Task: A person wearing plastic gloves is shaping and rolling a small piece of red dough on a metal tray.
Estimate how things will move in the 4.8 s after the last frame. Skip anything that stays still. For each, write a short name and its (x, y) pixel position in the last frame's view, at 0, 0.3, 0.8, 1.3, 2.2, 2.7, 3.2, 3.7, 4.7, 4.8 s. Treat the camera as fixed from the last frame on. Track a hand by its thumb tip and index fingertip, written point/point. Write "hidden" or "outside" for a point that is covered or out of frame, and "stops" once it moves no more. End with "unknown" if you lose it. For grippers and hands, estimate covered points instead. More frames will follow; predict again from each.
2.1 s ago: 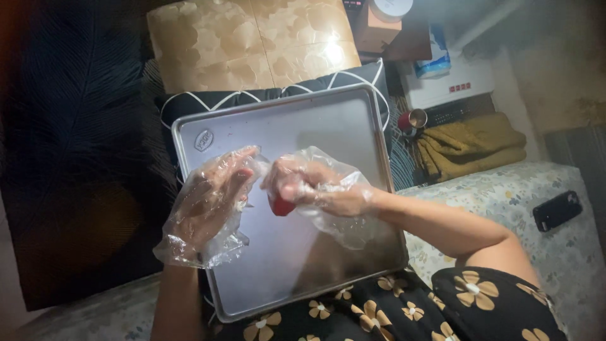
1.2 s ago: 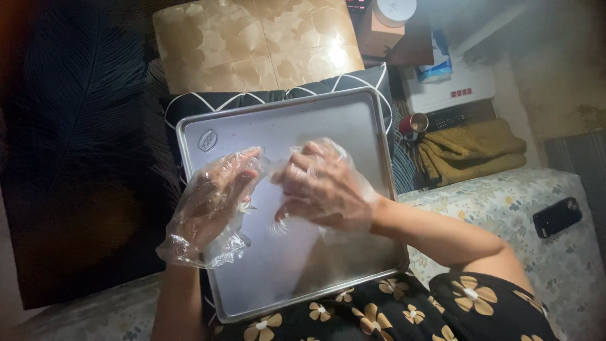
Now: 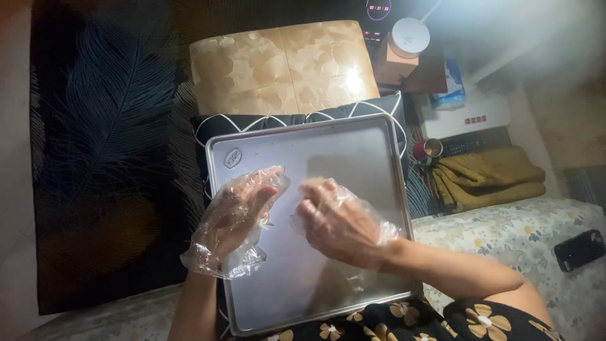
small piece of red dough: (289, 219) (291, 214) (302, 226) (307, 221) (313, 216) (306, 200) (312, 204) (312, 205) (311, 212) (309, 213)
left hand: (276, 181)/(278, 184) (272, 205)/(274, 175) (280, 186)/(283, 185) (271, 192)/(280, 173) (302, 219)/(300, 218) (309, 209)/(297, 206) (313, 202)/(305, 200) (306, 222)/(295, 206) (292, 228)/(297, 196) (311, 227)/(304, 197)
right hand: (302, 222)/(303, 211) (287, 213)/(300, 203) (284, 250)/(290, 218) (282, 233)/(283, 229) (322, 216)/(316, 203) (313, 207)/(299, 175) (319, 212)/(308, 192) (341, 223)/(321, 198) (335, 221)/(310, 201) (330, 214)/(304, 192)

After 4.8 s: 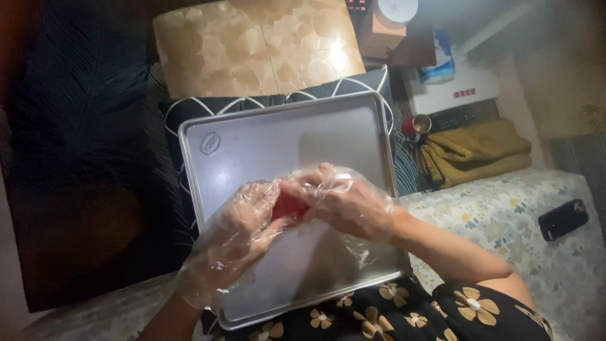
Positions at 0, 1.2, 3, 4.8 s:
left hand: (293, 219)/(284, 187) (250, 195)/(263, 205) (219, 223)/(242, 183) (271, 225)/(276, 195)
right hand: (313, 203)/(283, 182) (294, 207)/(285, 191) (286, 241)/(281, 219) (294, 194)/(297, 191)

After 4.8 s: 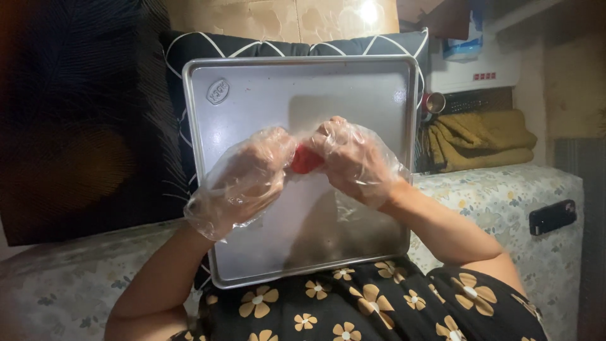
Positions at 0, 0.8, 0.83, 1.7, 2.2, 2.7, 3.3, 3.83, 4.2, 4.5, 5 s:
small piece of red dough: (305, 159) (297, 158) (296, 157) (296, 154) (284, 153) (307, 162) (305, 151) (304, 142) (288, 142) (301, 153) hidden
left hand: (283, 191)/(291, 159) (290, 165)/(287, 161) (291, 163)/(289, 161) (268, 173)/(272, 181) (236, 173)/(251, 186) (267, 170)/(266, 167) (280, 172)/(278, 156) (276, 174)/(273, 155) (282, 175)/(276, 156) (284, 176)/(274, 151) (269, 166)/(271, 146)
right hand: (309, 160)/(312, 157) (308, 160)/(306, 152) (312, 159)/(305, 148) (325, 177)/(311, 159) (300, 151)/(280, 139) (294, 164)/(278, 147) (293, 179)/(276, 156) (304, 191)/(286, 137) (297, 147)/(281, 126) (311, 163)/(304, 137) (290, 173)/(279, 155)

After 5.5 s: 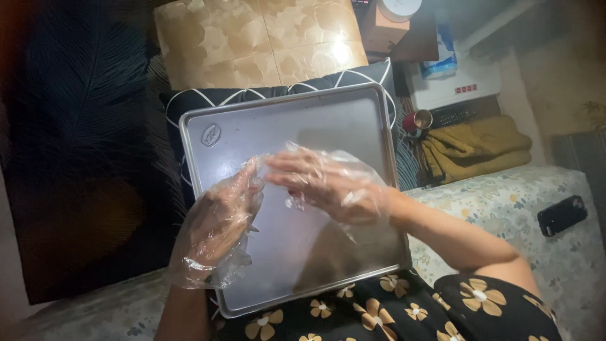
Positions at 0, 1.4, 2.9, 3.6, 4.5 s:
small piece of red dough: hidden (290, 179) (275, 204) hidden hidden
right hand: (296, 196)/(263, 180) (321, 172)/(317, 176) (425, 175)/(419, 149) (260, 258)/(247, 217) (291, 225)/(260, 209)

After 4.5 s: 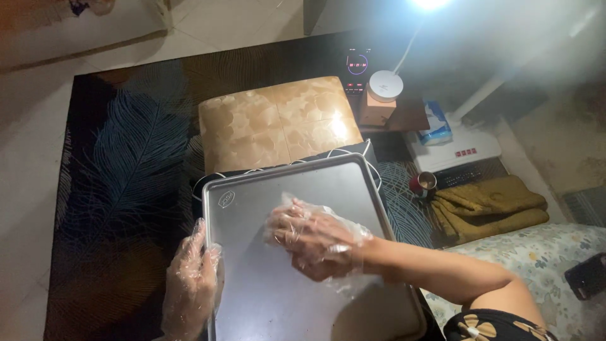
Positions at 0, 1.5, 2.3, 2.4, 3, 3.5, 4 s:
right hand: (292, 254)/(267, 240) (254, 284)/(254, 253) (276, 288)/(256, 257) (269, 293)/(272, 260) (282, 254)/(274, 248) (248, 258)/(265, 250) (296, 267)/(282, 265)

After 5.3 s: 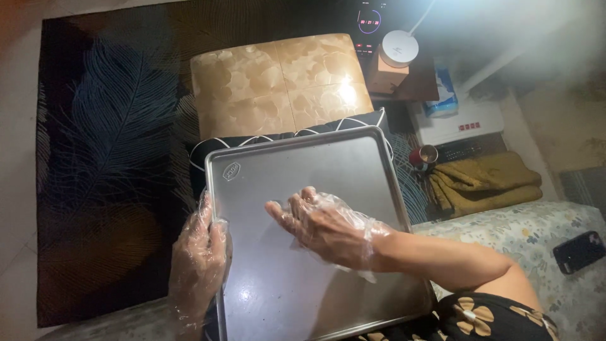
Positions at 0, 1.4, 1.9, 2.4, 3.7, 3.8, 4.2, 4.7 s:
left hand: (217, 225)/(210, 196) (334, 244)/(317, 205) (337, 226)/(311, 219) (326, 221)/(319, 214) (328, 224)/(316, 216) (334, 219)/(317, 217) (335, 244)/(320, 223) (336, 233)/(321, 228)
right hand: (291, 240)/(273, 204) (357, 196)/(343, 172) (352, 196)/(340, 169) (350, 196)/(340, 167) (350, 193)/(338, 165) (349, 195)/(338, 167) (383, 169)/(390, 137) (384, 164)/(382, 135)

